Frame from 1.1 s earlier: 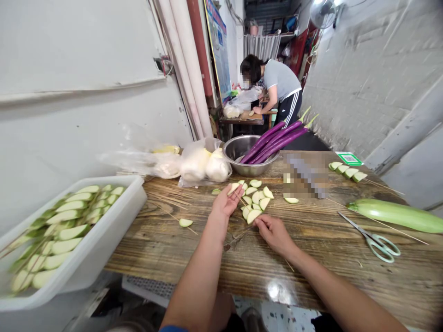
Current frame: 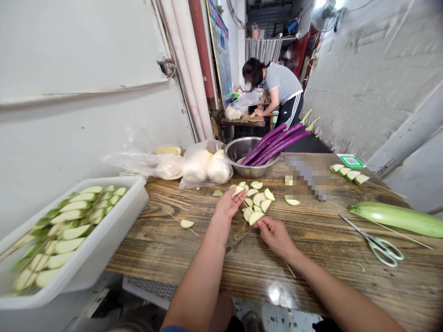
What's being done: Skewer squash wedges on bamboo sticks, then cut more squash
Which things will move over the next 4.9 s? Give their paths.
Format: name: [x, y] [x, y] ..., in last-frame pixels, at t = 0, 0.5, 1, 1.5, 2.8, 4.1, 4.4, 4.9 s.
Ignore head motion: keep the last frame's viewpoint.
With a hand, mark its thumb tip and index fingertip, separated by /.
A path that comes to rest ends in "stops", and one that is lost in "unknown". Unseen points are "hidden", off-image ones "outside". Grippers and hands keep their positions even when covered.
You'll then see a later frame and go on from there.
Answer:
pale green squash wedge: [239, 190] [241, 192] [242, 193] [243, 193] [247, 193] stops
left hand: [236, 188]/[237, 187] [239, 189]/[238, 188] [241, 190]/[241, 188] [243, 190]/[243, 188] [246, 192]/[245, 190] stops

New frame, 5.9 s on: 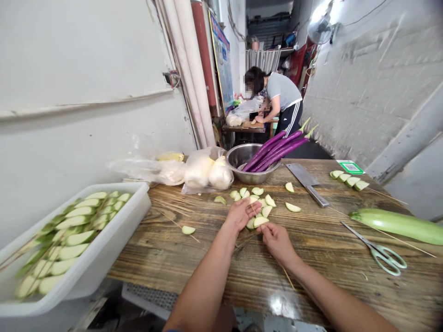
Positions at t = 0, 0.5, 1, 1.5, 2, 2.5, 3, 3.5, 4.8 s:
bamboo skewer with squash wedges: [262, 225] [261, 225] [262, 227] [262, 227] [261, 227] [261, 226] [261, 223] [263, 219] [285, 201]
pale green squash wedge: [253, 199] [253, 199] [251, 200] [251, 200] [251, 200] [251, 201] [252, 203] [258, 204] [285, 192]
left hand: [251, 199]/[250, 199] [248, 200]/[247, 198] [245, 199]/[246, 197] [246, 199]/[246, 197] [247, 200]/[247, 198] [248, 200]/[247, 198] [250, 200]/[249, 198] [255, 201]/[256, 200] [263, 221]/[260, 216]
right hand: [261, 225]/[257, 232] [261, 226]/[256, 233] [260, 228]/[255, 235] [260, 228]/[255, 234] [261, 228]/[254, 234] [260, 228]/[253, 233] [261, 226]/[256, 233] [262, 222]/[257, 227] [286, 205]/[279, 207]

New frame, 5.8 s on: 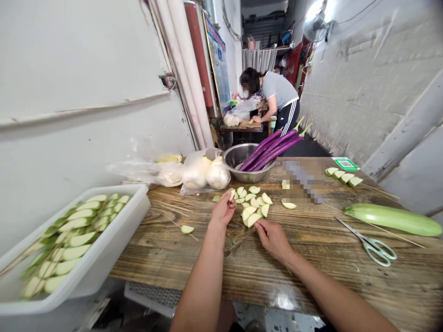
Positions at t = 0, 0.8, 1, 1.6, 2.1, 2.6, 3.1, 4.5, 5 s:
bamboo skewer with squash wedges: [254, 219] [253, 222] [253, 222] [253, 222] [253, 222] [253, 221] [254, 221] [282, 196] [275, 198]
pale green squash wedge: [248, 212] [248, 215] [248, 215] [248, 215] [248, 215] [248, 215] [249, 215] [281, 189] [273, 191]
pale green squash wedge: [232, 195] [233, 196] [234, 196] [234, 198] [236, 199] [238, 199] [241, 201] [281, 183] [271, 184]
pale green squash wedge: hidden hidden hidden hidden hidden hidden hidden [250, 221] [248, 211]
left hand: [232, 193]/[233, 190] [232, 194]/[232, 194] [233, 195]/[233, 194] [233, 195]/[233, 195] [235, 195]/[235, 195] [237, 197]/[237, 197] [241, 198]/[240, 197] [251, 206]/[245, 213] [251, 216]/[249, 209]
right hand: [257, 225]/[256, 234] [256, 228]/[254, 235] [256, 227]/[254, 234] [256, 227]/[254, 234] [256, 228]/[255, 234] [256, 227]/[254, 235] [256, 227]/[254, 234] [283, 202]/[277, 205] [277, 204]/[271, 208]

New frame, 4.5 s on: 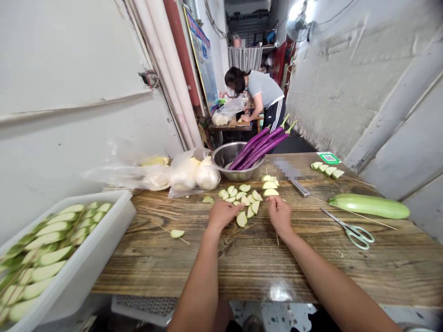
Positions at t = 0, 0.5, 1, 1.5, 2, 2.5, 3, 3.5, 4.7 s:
bamboo skewer with squash wedges: [271, 192] [264, 194] [243, 213] [242, 217] stops
pale green squash wedge: [270, 185] [262, 187] [238, 207] [238, 211] stops
pale green squash wedge: [269, 179] [260, 181] [233, 201] [233, 206] stops
pale green squash wedge: [241, 219] [238, 210] [222, 194] [221, 193] [220, 193] [222, 194] stops
left hand: [241, 204]/[236, 212] [242, 214]/[240, 207] [222, 191]/[223, 191] [219, 193]/[220, 192] [218, 192]/[219, 193] [219, 192]/[222, 193] stops
right hand: [272, 197]/[266, 201] [266, 200]/[261, 205] [249, 220]/[247, 225] [248, 223]/[247, 230] stops

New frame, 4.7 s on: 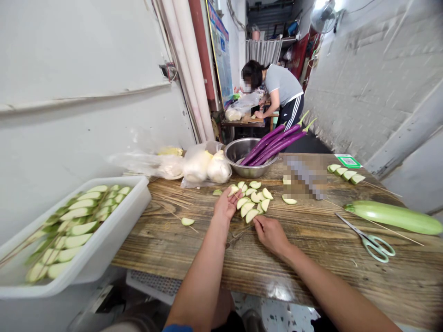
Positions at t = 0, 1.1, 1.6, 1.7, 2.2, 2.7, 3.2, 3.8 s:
bamboo skewer with squash wedges: [250, 214] [250, 214] [250, 214] [250, 214] [251, 213] [251, 212] [251, 212] [252, 203]
pale green squash wedge: [247, 208] [247, 209] [247, 209] [247, 209] [249, 208] [249, 208] [249, 207] [251, 200]
pale green squash wedge: [242, 202] [243, 203] [244, 202] [244, 202] [244, 202] [245, 201] [245, 201] [248, 193]
pale green squash wedge: [233, 191] [236, 193] [238, 194] [238, 194] [241, 194] [242, 195] [242, 195] [243, 186]
left hand: [232, 188]/[233, 188] [234, 190]/[235, 189] [237, 191]/[238, 190] [237, 190]/[238, 190] [239, 191]/[241, 190] [241, 192]/[242, 191] [242, 191]/[242, 191] [247, 188]/[247, 187]
right hand: [255, 221]/[253, 226] [255, 222]/[253, 228] [255, 221]/[253, 227] [255, 221]/[253, 227] [255, 221]/[253, 227] [255, 221]/[253, 227] [255, 219]/[253, 226] [257, 214]/[255, 217]

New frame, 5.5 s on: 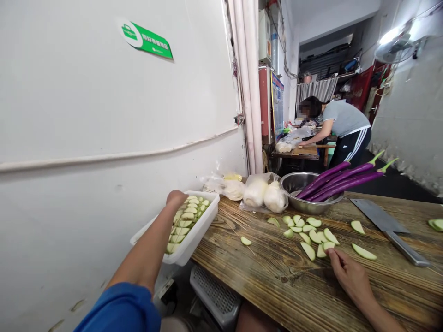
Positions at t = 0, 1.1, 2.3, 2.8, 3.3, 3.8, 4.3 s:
bamboo skewer with squash wedges: [185, 217] hidden [199, 210] stops
thin bamboo skewer: hidden outside [373, 301] [369, 307] [369, 308] [370, 310] [371, 313]
left hand: [192, 192]/[190, 195] [338, 256]/[325, 244] [319, 230]/[315, 228] [309, 228]/[313, 227] [311, 229]/[315, 228] stops
right hand: [331, 253]/[328, 251] outside [339, 246]/[333, 248] [327, 257]/[319, 256] stops

